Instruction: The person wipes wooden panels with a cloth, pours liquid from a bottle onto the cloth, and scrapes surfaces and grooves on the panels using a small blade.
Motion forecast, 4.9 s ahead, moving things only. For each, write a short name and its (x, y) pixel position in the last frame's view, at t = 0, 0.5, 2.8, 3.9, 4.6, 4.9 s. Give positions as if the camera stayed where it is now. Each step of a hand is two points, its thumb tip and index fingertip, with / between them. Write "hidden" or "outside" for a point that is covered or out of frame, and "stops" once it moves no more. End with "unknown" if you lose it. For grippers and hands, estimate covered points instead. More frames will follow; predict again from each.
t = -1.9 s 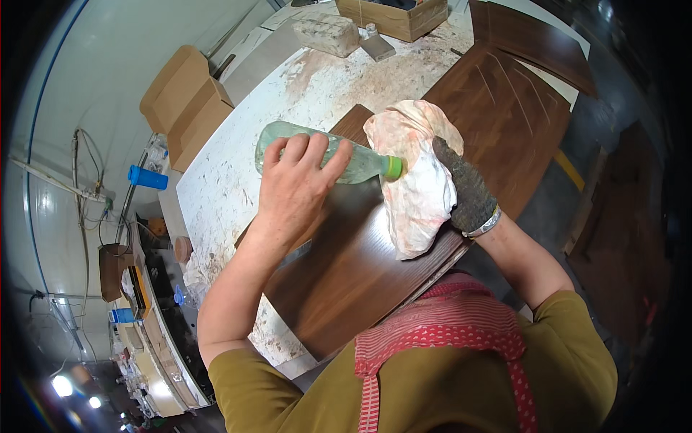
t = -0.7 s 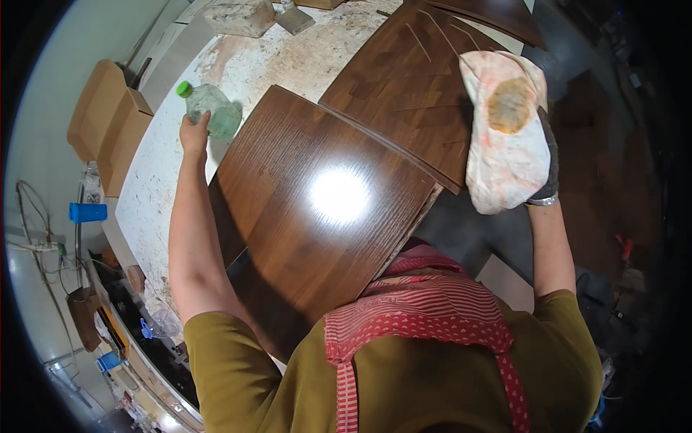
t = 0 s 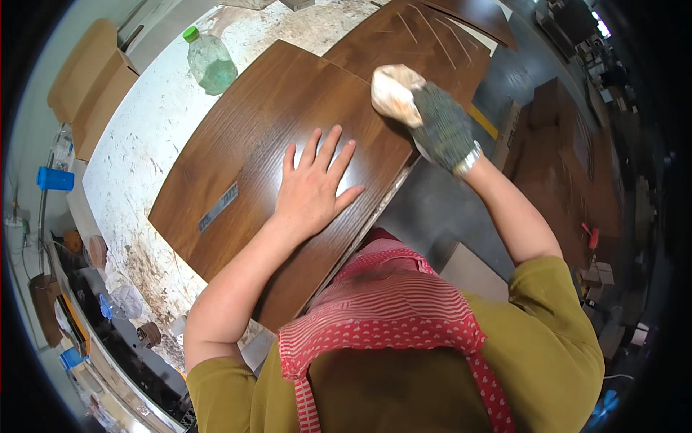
stained white cloth: (397, 94) (392, 124) (286, 73) (247, 283) (470, 117) (483, 124)
small dark metal blade: (218, 207) (218, 207) (165, 185) (150, 141) hidden hidden
grooved brown wooden panel: (283, 179) (283, 179) (283, 179) (283, 179) (281, 158) (246, 111)
left hand: (357, 189)/(348, 144) (358, 186)/(351, 144) (180, 203)/(179, 204) (151, 154)/(150, 157) (186, 127)/(184, 137) (111, 75)/(110, 85)
right hand: (416, 124)/(414, 95) (418, 136)/(413, 108) (293, 88)/(284, 79) (271, 294)/(259, 295) (471, 113)/(471, 99) (485, 116)/(486, 101)

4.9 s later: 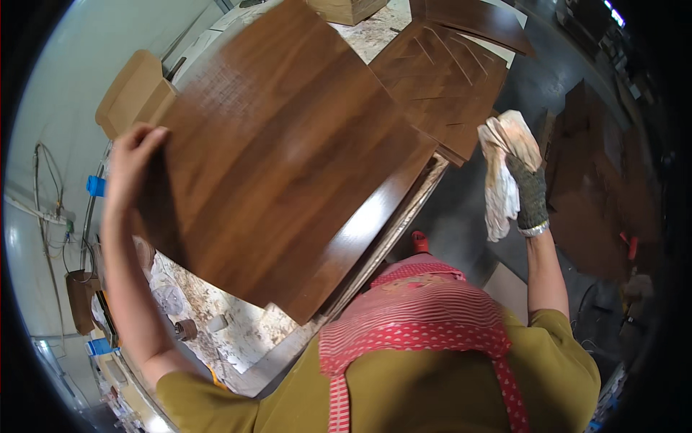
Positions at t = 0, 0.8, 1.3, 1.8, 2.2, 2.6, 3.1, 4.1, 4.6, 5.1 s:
stained white cloth: (505, 165) (474, 151) (408, 117) (375, 73) (400, 112) (404, 116) (393, 105) (327, 108) stops
small dark metal blade: hidden (222, 195) (222, 195) (222, 195) (228, 180) (231, 178) (217, 194) (263, 323) (294, 331) hidden
grooved brown wooden panel: (287, 162) (329, 226) (335, 227) (342, 231) (353, 216) (355, 218) (348, 213) (322, 221) (322, 215) (325, 225)
left hand: (160, 131)/(160, 136) (360, 329)/(363, 311) (346, 227)/(316, 199) (300, 202)/(281, 185) (225, 197)/(222, 195) (224, 193)/(224, 192) (211, 215)/(211, 213) (276, 338)/(273, 340) (305, 343)/(302, 347) (364, 308)/(359, 308)
right hand: (507, 158)/(510, 140) (478, 143)/(471, 122) (424, 144)/(417, 115) (386, 85)/(386, 71) (416, 129)/(413, 108) (415, 133)/(418, 111) (409, 114)/(407, 93) (347, 112)/(337, 96) stops

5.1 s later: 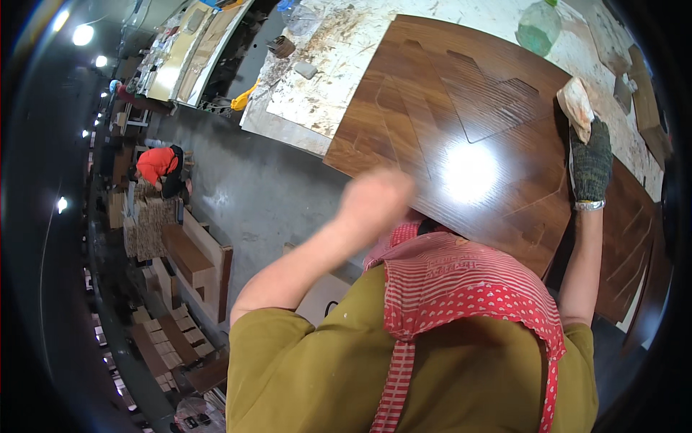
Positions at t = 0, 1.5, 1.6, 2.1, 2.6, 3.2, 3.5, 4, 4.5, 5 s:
stained white cloth: (575, 107) (575, 99) (576, 102) (575, 110) (573, 100) (573, 106) (575, 108) (574, 103) (583, 227) (573, 218)
small dark metal blade: hidden hidden (530, 190) (504, 184) (476, 179) (388, 76) (398, 66) (462, 81) (565, 156) (569, 136)
grooved brown wooden panel: (460, 135) (496, 158) (498, 158) (503, 165) (493, 151) (472, 142) (479, 136) (484, 142) (493, 139) (497, 137)
left hand: (402, 197)/(401, 191) (502, 214)/(501, 209) (510, 191)/(507, 185) (460, 231)/(468, 228) (452, 184)/(446, 176) (373, 82)/(368, 80) (384, 78)/(380, 75) (440, 84)/(439, 79) (549, 146)/(547, 140) (561, 115)/(558, 108)
right hand: (578, 127)/(590, 113) (572, 119)/(584, 108) (567, 110)/(569, 103) (581, 109)/(580, 107) (572, 119)/(588, 106) (574, 126)/(588, 112) (575, 129)/(591, 115) (573, 122)/(589, 111) (565, 234)/(582, 230) (552, 232)/(573, 223)

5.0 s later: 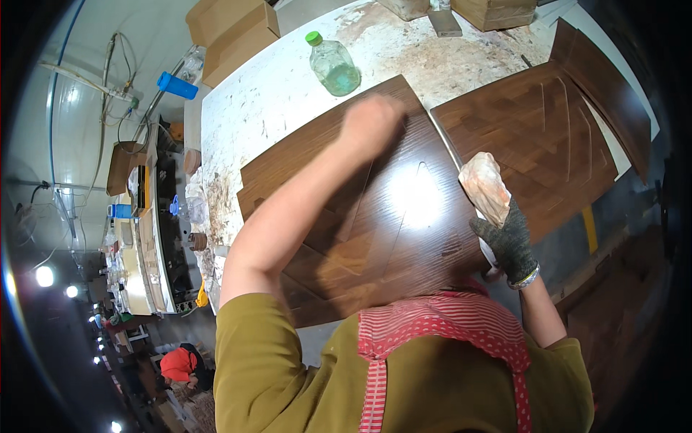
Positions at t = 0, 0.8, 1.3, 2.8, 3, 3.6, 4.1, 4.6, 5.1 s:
stained white cloth: (484, 189) (480, 188) (479, 187) (407, 77) (400, 115) (418, 139) (405, 127) (490, 126) (440, 106)
small dark metal blade: (419, 140) (408, 108) (426, 120) (350, 81) (352, 84) (352, 86) (354, 85) (294, 90) (291, 122)
left hand: (402, 125)/(397, 122) (394, 117)/(389, 114) (406, 121)/(400, 117) (347, 96)/(345, 99) (349, 98)/(346, 101) (351, 99)/(348, 103) (352, 98)/(349, 103) (291, 103)/(287, 107) (407, 121)/(390, 92)
right hand: (473, 223)/(490, 190) (470, 222)/(487, 190) (469, 221)/(486, 190) (420, 101)/(418, 90) (417, 129)/(415, 110) (429, 157)/(426, 141) (418, 136)/(417, 118) (483, 127)/(487, 115) (438, 123)/(450, 113)

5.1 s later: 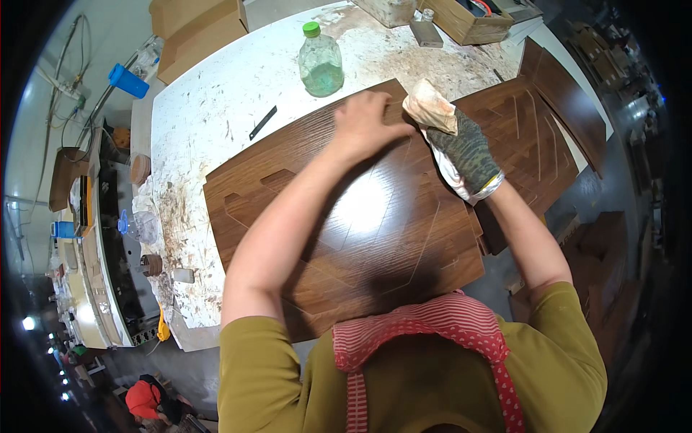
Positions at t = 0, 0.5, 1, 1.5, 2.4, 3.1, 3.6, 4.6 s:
stained white cloth: (430, 113) (427, 111) (427, 109) (399, 115) (389, 101) (415, 76) (395, 47) (517, 314)
left hand: (399, 126)/(380, 96) (397, 130)/(384, 99) (403, 133)/(389, 98) (366, 117)/(366, 109) (365, 113)/(366, 107) (331, 123)/(325, 104) (326, 118)/(318, 104) (414, 141)/(412, 108)
right hand: (430, 129)/(437, 120) (423, 127)/(428, 110) (426, 129)/(431, 114) (411, 127)/(410, 111) (413, 128)/(405, 109) (404, 88)/(402, 75) (403, 82)/(404, 64) (528, 307)/(531, 297)

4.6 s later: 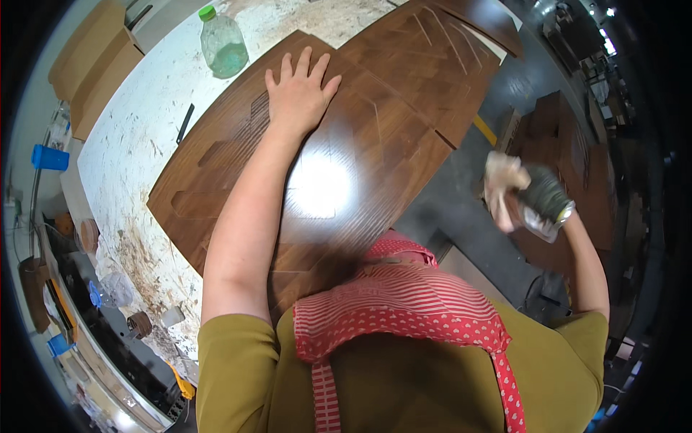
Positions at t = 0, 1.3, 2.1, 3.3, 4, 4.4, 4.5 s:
stained white cloth: (505, 189) (421, 230) (455, 216) (419, 199) (436, 196) (436, 187) (438, 183)
grooved brown wooden panel: (314, 179) (302, 171) (295, 144) (280, 170) (278, 183) (300, 185) (300, 182)
left hand: (331, 74)/(318, 48) (229, 106)/(215, 111) outside (291, 28)/(255, 43) (219, 59)/(207, 79) (293, 90)/(293, 69) (365, 125)/(369, 97)
right hand: (512, 179)/(510, 169) (407, 200)/(407, 209) (475, 186)/(472, 178) (468, 209)/(467, 196) (445, 170)/(430, 162) (441, 164)/(435, 145) (444, 163)/(437, 147)

